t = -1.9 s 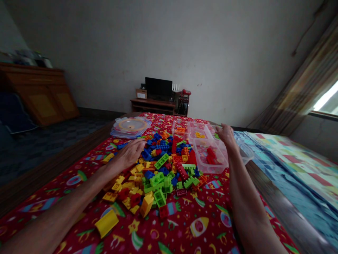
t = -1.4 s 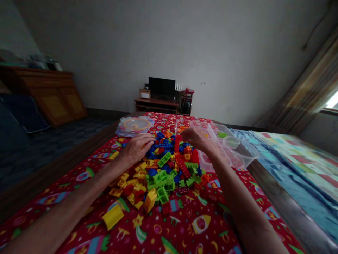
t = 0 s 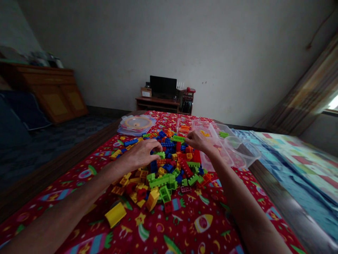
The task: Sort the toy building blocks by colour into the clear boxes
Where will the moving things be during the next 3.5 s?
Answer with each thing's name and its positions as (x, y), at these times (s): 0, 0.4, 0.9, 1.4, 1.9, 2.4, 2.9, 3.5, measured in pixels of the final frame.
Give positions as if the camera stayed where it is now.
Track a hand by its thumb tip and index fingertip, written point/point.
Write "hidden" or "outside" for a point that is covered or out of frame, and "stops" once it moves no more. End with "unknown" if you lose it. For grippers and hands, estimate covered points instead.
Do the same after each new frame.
green rectangular block: (161, 155) (162, 155) (163, 147) (225, 125) hidden hidden hidden hidden
small green block: hidden hidden hidden hidden (170, 168) (168, 151) (216, 126) hidden
left hand: (160, 155)/(159, 153) (163, 156)/(160, 153) (169, 147)/(160, 140) (172, 172)/(171, 170) (169, 169)/(169, 165) (170, 153)/(166, 150) (162, 180)/(157, 178) (168, 155)/(163, 156)
right hand: (188, 140)/(192, 145) (215, 126)/(211, 129) (163, 147)/(166, 152) (222, 125)/(222, 129) (189, 136)/(188, 141) (168, 152)/(173, 157) (215, 128)/(214, 130) (189, 131)/(188, 137)

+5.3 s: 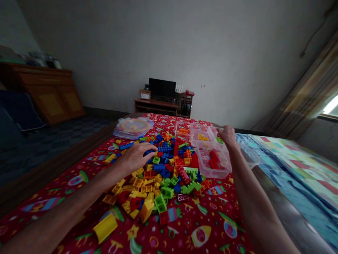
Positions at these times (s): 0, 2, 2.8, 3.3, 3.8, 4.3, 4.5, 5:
small blue block: hidden hidden hidden hidden (166, 145) (204, 131) (235, 137) hidden
left hand: (156, 152)/(158, 153) (153, 144)/(153, 142) (160, 148)/(162, 144) (154, 153)/(156, 151) (166, 145)/(162, 140) (145, 158)/(149, 154) (146, 156)/(148, 158) (162, 142)/(159, 143)

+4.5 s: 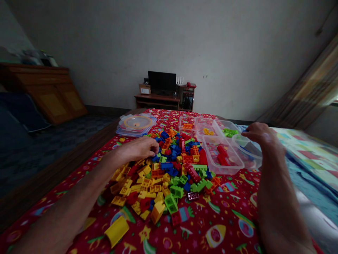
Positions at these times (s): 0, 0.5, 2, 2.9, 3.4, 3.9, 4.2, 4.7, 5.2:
long blue block: hidden hidden hidden (172, 135) (185, 134) (191, 132) (238, 127) hidden hidden
small blue block: hidden hidden hidden hidden hidden hidden hidden (166, 141) (174, 141)
left hand: (152, 154)/(154, 156) (169, 140)/(165, 141) (161, 140)/(166, 132) (169, 136)/(164, 133) (161, 145)/(159, 146) (155, 148)/(158, 145) (157, 147)/(160, 143) (168, 144)/(165, 142) (173, 141)/(171, 144)
right hand: (243, 134)/(244, 135) (186, 138)/(191, 144) unknown

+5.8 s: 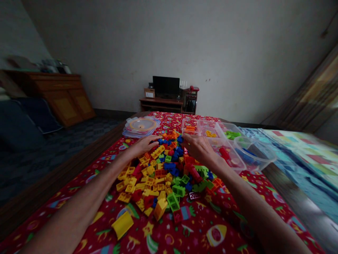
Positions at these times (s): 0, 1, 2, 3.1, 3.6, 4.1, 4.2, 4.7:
small blue block: hidden (167, 138) (191, 139) hidden hidden hidden hidden hidden
small blue block: hidden hidden hidden hidden (180, 142) (207, 129) (213, 128) hidden
left hand: (160, 143)/(162, 140) (169, 140)/(168, 139) (175, 157)/(175, 154) (176, 142)/(171, 150) (182, 141)/(178, 150) (174, 159)/(174, 157) (174, 160)/(174, 157) (174, 153)/(174, 152)
right hand: (184, 144)/(184, 144) (243, 131)/(243, 133) (190, 142)/(189, 139) (240, 136)/(240, 136) (181, 147)/(182, 144) (209, 132)/(206, 131) (215, 131)/(213, 130) (244, 137)/(244, 140)

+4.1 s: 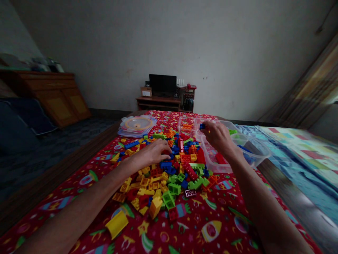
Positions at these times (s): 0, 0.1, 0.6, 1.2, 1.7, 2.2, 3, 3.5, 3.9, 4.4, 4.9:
small blue block: hidden hidden (171, 149) (176, 144) (221, 125) hidden hidden hidden hidden hidden hidden
left hand: (170, 157)/(170, 155) (170, 159)/(170, 156) (170, 152)/(170, 150) (176, 143)/(173, 150) (166, 155)/(167, 156) (162, 155)/(165, 156) (169, 151)/(175, 145) (165, 141)/(169, 139) (167, 145)/(171, 141) (151, 134)/(153, 130) unknown
right hand: (204, 129)/(202, 129) (211, 128)/(209, 128) (239, 134)/(240, 137) (176, 147)/(175, 146) (220, 128)/(221, 128) unknown

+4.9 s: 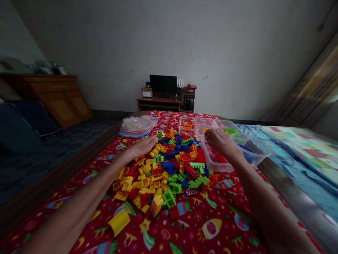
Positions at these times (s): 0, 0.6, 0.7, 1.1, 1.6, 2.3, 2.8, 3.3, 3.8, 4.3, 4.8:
long green block: hidden (185, 143) (184, 144) (193, 136) (217, 127) hidden hidden hidden hidden hidden hidden
yellow studded block: hidden hidden hidden hidden (163, 150) (169, 148) stops
right hand: (211, 138)/(208, 141) (188, 144)/(190, 145) (185, 147)/(187, 147) (196, 138)/(197, 140) (221, 128)/(220, 126) (217, 120)/(215, 120) unknown

